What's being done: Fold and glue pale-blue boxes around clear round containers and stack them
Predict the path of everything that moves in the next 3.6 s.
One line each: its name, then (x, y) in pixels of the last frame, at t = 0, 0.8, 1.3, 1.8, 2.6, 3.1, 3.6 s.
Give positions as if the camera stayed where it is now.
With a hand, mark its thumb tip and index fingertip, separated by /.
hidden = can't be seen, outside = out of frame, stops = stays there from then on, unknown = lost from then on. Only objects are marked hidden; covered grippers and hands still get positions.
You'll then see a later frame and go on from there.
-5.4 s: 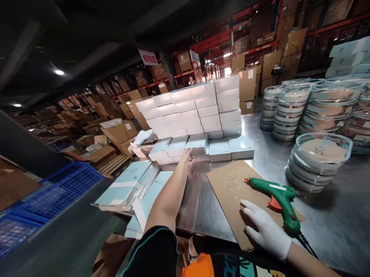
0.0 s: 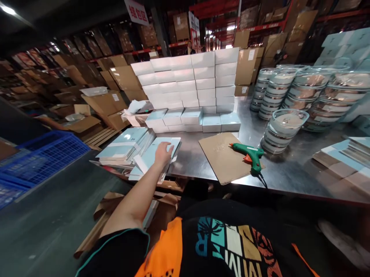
pale-blue folding box: (161, 153) (160, 157) (186, 134) (225, 155) (227, 152) (242, 159) (233, 157)
left hand: (173, 146)/(173, 145) (159, 150)/(148, 147) (175, 127)/(172, 133) (211, 152)/(211, 144) (224, 165)/(223, 158) (235, 162)/(241, 134) (226, 164)/(219, 143)

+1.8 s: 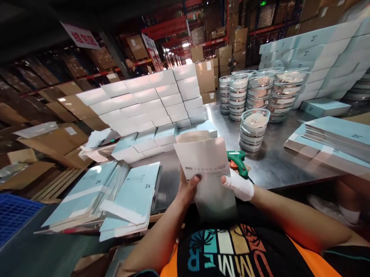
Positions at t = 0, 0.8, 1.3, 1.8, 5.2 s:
pale-blue folding box: (207, 175) (209, 169) (225, 176) (215, 175) (204, 175)
left hand: (192, 177)/(191, 163) (209, 188)/(207, 176) (219, 180)/(215, 151) (211, 183)/(197, 163) (188, 165)/(184, 158)
right hand: (221, 171)/(204, 159) (230, 156)/(232, 140) unknown

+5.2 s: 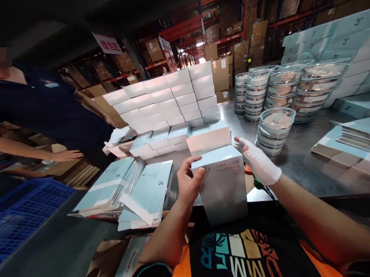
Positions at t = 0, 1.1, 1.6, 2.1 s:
pale-blue folding box: (220, 178) (220, 172) (273, 122) (261, 133)
clear round container: (276, 121) (276, 121) (303, 120) (342, 98)
left hand: (203, 166)/(199, 159) (208, 170)/(199, 139) (257, 144)/(261, 146) (243, 156)/(238, 143)

